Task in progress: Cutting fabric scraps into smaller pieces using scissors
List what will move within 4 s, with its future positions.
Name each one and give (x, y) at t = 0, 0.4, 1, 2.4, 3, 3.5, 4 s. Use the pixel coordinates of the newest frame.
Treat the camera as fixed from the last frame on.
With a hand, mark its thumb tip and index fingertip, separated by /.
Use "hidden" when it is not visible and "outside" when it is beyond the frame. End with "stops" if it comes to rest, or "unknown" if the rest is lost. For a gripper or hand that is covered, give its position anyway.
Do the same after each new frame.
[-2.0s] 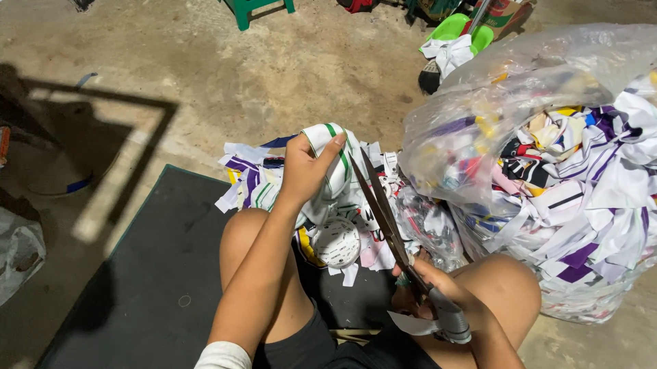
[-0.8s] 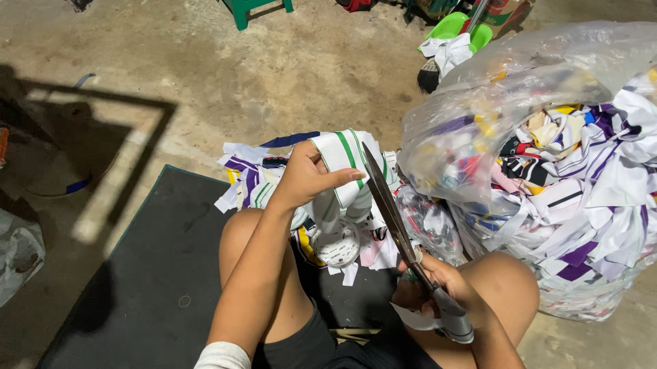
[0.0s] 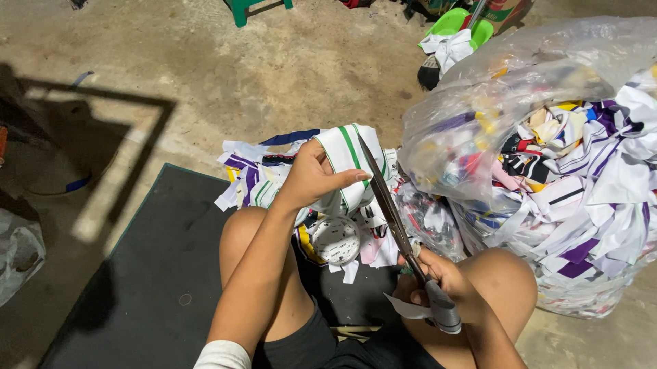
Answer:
right hand: (411, 295)/(396, 265) (425, 285)/(400, 267) (411, 305)/(397, 266) (407, 278)/(396, 264) (415, 276)/(397, 267) (425, 282)/(393, 263) (410, 278)/(398, 270)

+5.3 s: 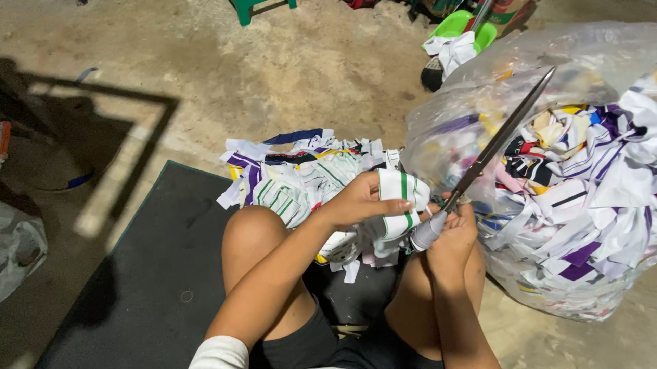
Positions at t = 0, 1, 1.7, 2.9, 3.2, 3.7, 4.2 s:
large scissors with cloth-wrapped handle: (474, 172) (460, 158) (430, 127) (455, 127) (456, 127) (459, 126) (491, 163)
white fabric piece with green stripes: (398, 203) (378, 178) (373, 163) (385, 161) (390, 182) (384, 171) (364, 165)
left hand: (412, 206)/(411, 195) (372, 148)/(368, 165) (385, 135)/(381, 131) (376, 130)/(385, 140) (384, 145)/(371, 165) (384, 144)/(378, 153) (385, 133)/(370, 137)
right hand: (420, 212)/(447, 196) (405, 191)/(432, 181) (390, 159)/(409, 145) (409, 166)/(432, 151) (411, 165)/(433, 153) (420, 164)/(436, 156) (416, 206)/(452, 182)

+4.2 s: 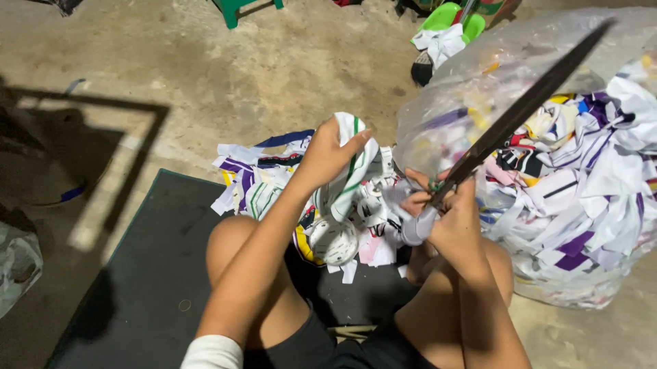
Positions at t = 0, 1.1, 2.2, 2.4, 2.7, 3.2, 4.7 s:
large scissors with cloth-wrapped handle: (474, 159) (402, 237) (403, 219) (404, 216) stops
white fabric piece with green stripes: (349, 166) (322, 107) (359, 115) (359, 114) (358, 113) (356, 111) (354, 109)
left hand: (367, 133)/(353, 138) (331, 119)/(318, 67) (370, 148)/(357, 84) (373, 146)/(359, 83) (375, 143)/(358, 78) (375, 140)/(356, 75) (366, 125)/(351, 76)
right hand: (402, 205)/(437, 180) (416, 257)/(393, 260) (406, 269)/(394, 238) (405, 262)/(395, 236) (406, 261)/(394, 233) (406, 263)/(395, 232) (410, 253)/(396, 238)

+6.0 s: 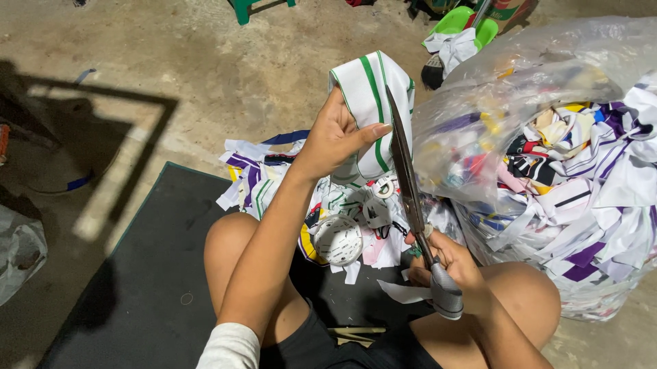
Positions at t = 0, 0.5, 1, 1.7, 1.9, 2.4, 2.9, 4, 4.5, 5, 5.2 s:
large scissors with cloth-wrapped handle: (415, 216) (415, 218) (418, 218) (422, 219) (422, 218) (420, 217) (420, 217) (460, 134) (421, 131) (445, 130) (435, 130)
white fabric piece with green stripes: (372, 109) (372, 109) (379, 115) (386, 122) (386, 121) (386, 121) (387, 120) (383, 141) (375, 162) (377, 152) (372, 156)
left hand: (384, 127)/(373, 77) (385, 131)/(372, 80) (390, 143)/(381, 86) (400, 150)/(391, 89) (398, 150)/(392, 90) (399, 150)/(390, 90) (398, 150)/(391, 87) (410, 160)/(396, 123) (373, 129)/(365, 142) (360, 125)/(369, 137) (347, 117)/(356, 127)
right hand: (420, 261)/(407, 243) (415, 267)/(408, 243) (419, 284)/(408, 241) (415, 274)/(411, 239) (416, 267)/(411, 240) (419, 264)/(411, 241) (419, 260)/(410, 241) (397, 179)/(433, 158) (391, 171)/(418, 158) (400, 166)/(421, 167) (402, 171)/(421, 172)

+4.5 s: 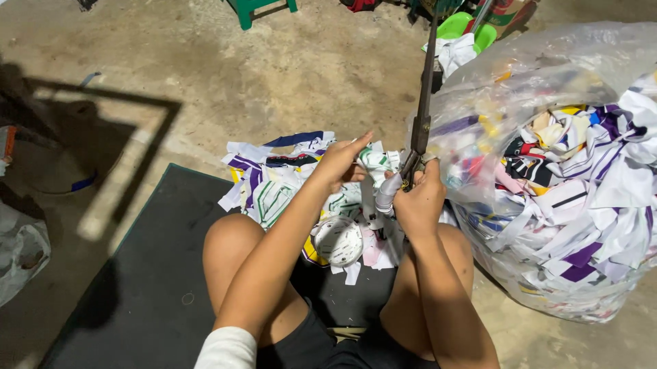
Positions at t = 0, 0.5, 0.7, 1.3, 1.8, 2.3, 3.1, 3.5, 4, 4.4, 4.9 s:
large scissors with cloth-wrapped handle: (420, 133) (443, 133) (434, 133) (422, 137) (443, 129) (445, 126) (405, 235) (413, 240) (409, 240) (407, 233) (406, 227)
white fabric piece with green stripes: (376, 164) (378, 154) (372, 157) (355, 148) (381, 168) (377, 165) (327, 141) (331, 146) (328, 145) (332, 145) (344, 146)
left hand: (373, 131)/(366, 145) (361, 127)/(370, 139) (348, 120)/(357, 129) (342, 118)/(351, 128) (391, 180)/(392, 164) (404, 174)/(406, 163) (338, 124)/(331, 122) (344, 134)/(344, 110) (344, 133)/(344, 109) (347, 138)/(348, 109) (362, 153)/(362, 120)
right hand: (391, 173)/(418, 160) (399, 168)/(420, 169) (401, 173)/(420, 173) (392, 175)/(409, 171) (402, 183)/(424, 157) (406, 179)/(430, 144) (422, 259)/(397, 253) (427, 251)/(427, 285) (420, 245)/(427, 289) (424, 277)/(401, 260) (419, 280)/(414, 271)

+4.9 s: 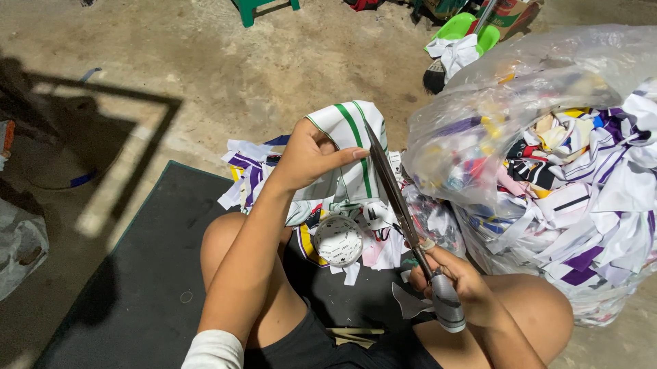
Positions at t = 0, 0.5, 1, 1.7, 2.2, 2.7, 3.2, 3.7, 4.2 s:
white fabric piece with green stripes: (347, 146) (354, 145) (352, 145) (354, 147) stops
left hand: (365, 153)/(366, 119) (369, 160)/(368, 119) (369, 163)/(369, 121) (369, 164)/(371, 122) (368, 163)/(368, 122) (369, 164)/(370, 124) (370, 165)/(371, 123) (376, 169)/(375, 131) (371, 170)/(374, 124)
right hand: (421, 282)/(416, 272) (422, 285)/(406, 254) (419, 286)/(416, 271) (418, 285)/(403, 249) (417, 284)/(407, 258) (418, 280)/(421, 275) (422, 279)/(404, 256) (420, 287)/(405, 250) (420, 288)/(404, 248)

